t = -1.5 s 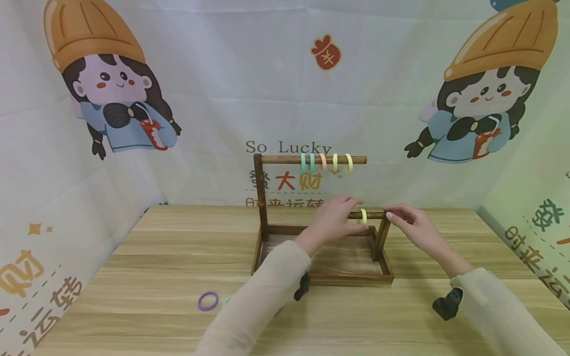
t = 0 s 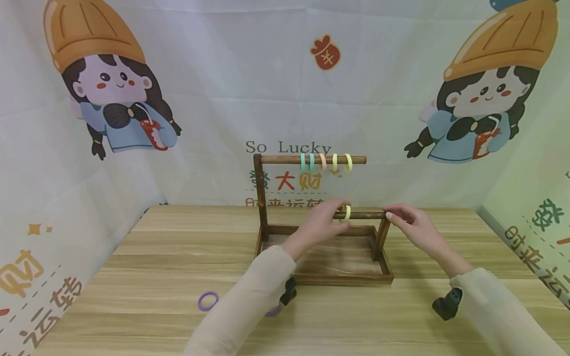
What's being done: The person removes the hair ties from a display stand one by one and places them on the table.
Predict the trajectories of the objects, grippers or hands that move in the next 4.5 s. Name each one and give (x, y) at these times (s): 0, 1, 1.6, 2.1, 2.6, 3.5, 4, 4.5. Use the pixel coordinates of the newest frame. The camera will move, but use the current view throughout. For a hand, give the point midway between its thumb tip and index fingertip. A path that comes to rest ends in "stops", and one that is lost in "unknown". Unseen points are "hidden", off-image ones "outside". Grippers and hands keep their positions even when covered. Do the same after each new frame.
yellow hair tie: (347, 213) (326, 214) (311, 225) (308, 239) (307, 254) (307, 295) (307, 304) (307, 305)
left hand: (339, 211) (320, 210) (308, 219) (304, 232) (306, 248) (304, 288) (303, 297) (305, 298)

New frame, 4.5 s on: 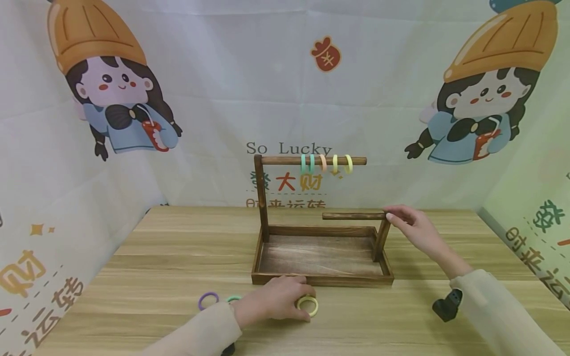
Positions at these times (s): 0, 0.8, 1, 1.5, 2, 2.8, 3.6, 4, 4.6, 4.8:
yellow hair tie: (349, 163) (349, 163) (349, 163) (349, 163) (349, 163) (349, 163) (350, 164) (355, 163) (371, 165) (376, 165)
left hand: (305, 298) (282, 254) (270, 250) (258, 254) unknown
right hand: (371, 210) (371, 208) (372, 203) (370, 187) (362, 171) (338, 165) (334, 166) (339, 166) (352, 166) (357, 165)

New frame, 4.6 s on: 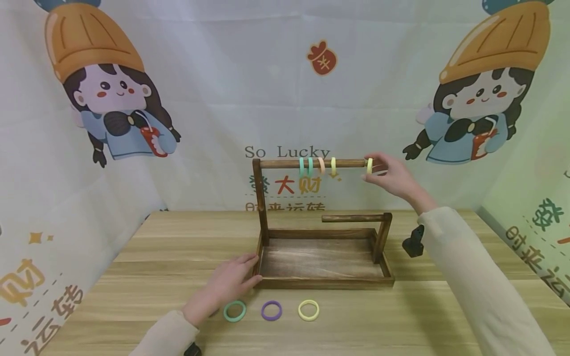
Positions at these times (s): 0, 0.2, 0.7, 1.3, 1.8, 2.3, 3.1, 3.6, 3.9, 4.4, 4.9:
yellow hair tie: (370, 166) (374, 166) (384, 172) (387, 182) (389, 192) (385, 209) (370, 252) (358, 279) (352, 290) (346, 300) (341, 306)
right hand: (350, 168) (356, 167) (363, 173) (367, 181) (368, 190) (364, 207) (349, 247) (338, 273) (334, 283) (327, 294) (324, 300)

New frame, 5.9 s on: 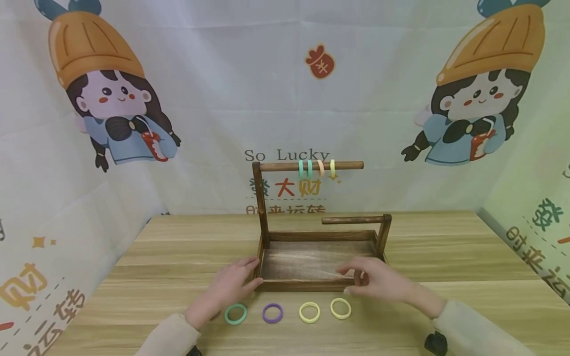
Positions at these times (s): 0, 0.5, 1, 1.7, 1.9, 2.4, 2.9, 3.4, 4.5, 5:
yellow hair tie: (332, 168) (332, 168) (332, 168) (332, 168) (332, 168) (332, 168) (332, 166) (343, 165) (366, 162) (379, 175)
right hand: (330, 273) (351, 224) (362, 193) (345, 161) (335, 160) (324, 166) (318, 170) (328, 169) (350, 165) (360, 176)

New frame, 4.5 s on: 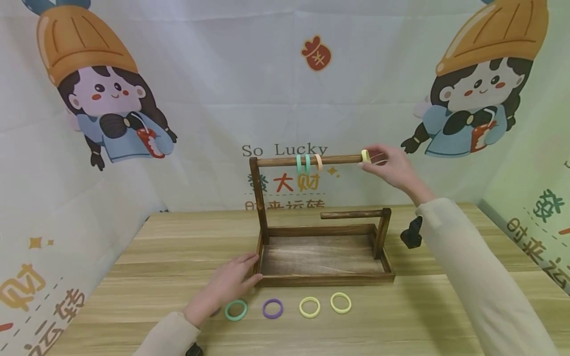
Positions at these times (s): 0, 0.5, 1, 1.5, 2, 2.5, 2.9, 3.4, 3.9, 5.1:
yellow hair tie: (365, 156) (378, 170) (381, 184) (376, 203) (374, 222) (372, 242) (369, 261) (369, 279) (370, 292) (373, 302)
right hand: (349, 160) (359, 170) (362, 182) (359, 201) (355, 220) (353, 240) (350, 257) (350, 273) (353, 286) (355, 294)

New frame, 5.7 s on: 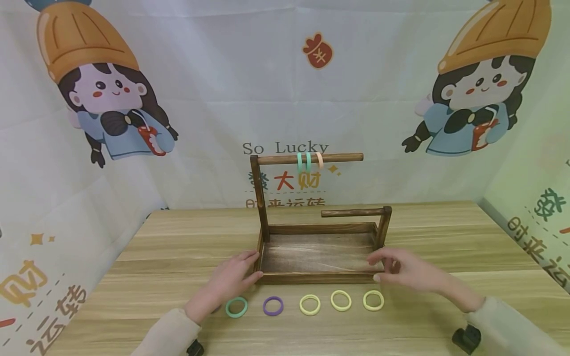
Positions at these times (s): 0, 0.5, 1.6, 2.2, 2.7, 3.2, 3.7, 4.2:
peach hair tie: (320, 160) (320, 160) (320, 160) (320, 160) (320, 160) (320, 160) (323, 160) (337, 160)
right hand: (357, 262) (360, 226) (348, 184) (335, 157) (318, 158) (310, 162) (310, 164) (323, 162)

